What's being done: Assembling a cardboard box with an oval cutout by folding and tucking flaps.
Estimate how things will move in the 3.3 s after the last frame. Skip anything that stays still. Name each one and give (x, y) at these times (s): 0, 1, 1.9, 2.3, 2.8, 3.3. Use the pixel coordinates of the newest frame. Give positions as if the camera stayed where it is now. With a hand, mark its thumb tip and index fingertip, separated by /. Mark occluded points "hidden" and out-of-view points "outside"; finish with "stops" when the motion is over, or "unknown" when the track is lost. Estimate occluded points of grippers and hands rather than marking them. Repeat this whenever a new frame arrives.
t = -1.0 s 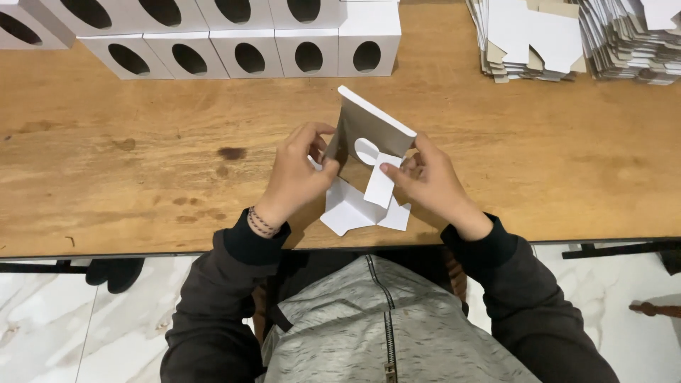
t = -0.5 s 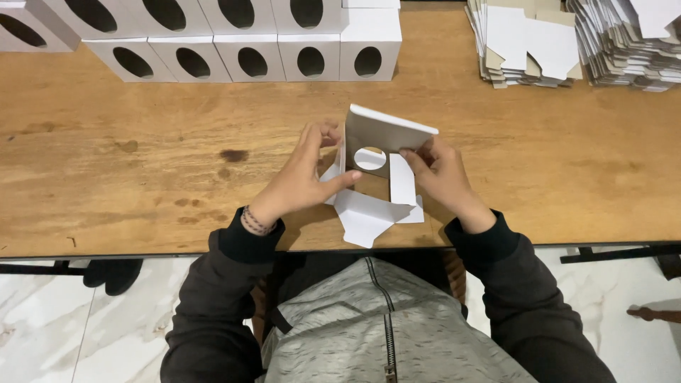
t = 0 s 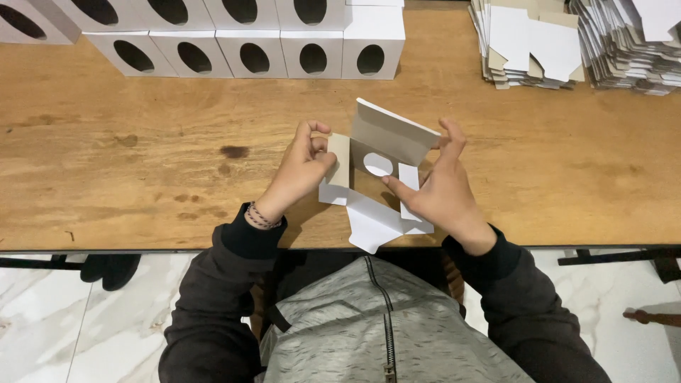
white cardboard box with oval cutout: (380, 178) (366, 183) (382, 184) (375, 179) (382, 180) (381, 176)
left hand: (327, 160)/(326, 131) (337, 165)/(327, 175) (350, 181)/(342, 194) (340, 164)/(336, 181) (349, 185)/(341, 202) (352, 181)/(334, 202)
right hand: (391, 180)/(446, 119) (393, 203)/(427, 212) (418, 162)/(431, 187) (408, 166)/(426, 193) (412, 165)/(428, 190) (410, 161)/(437, 187)

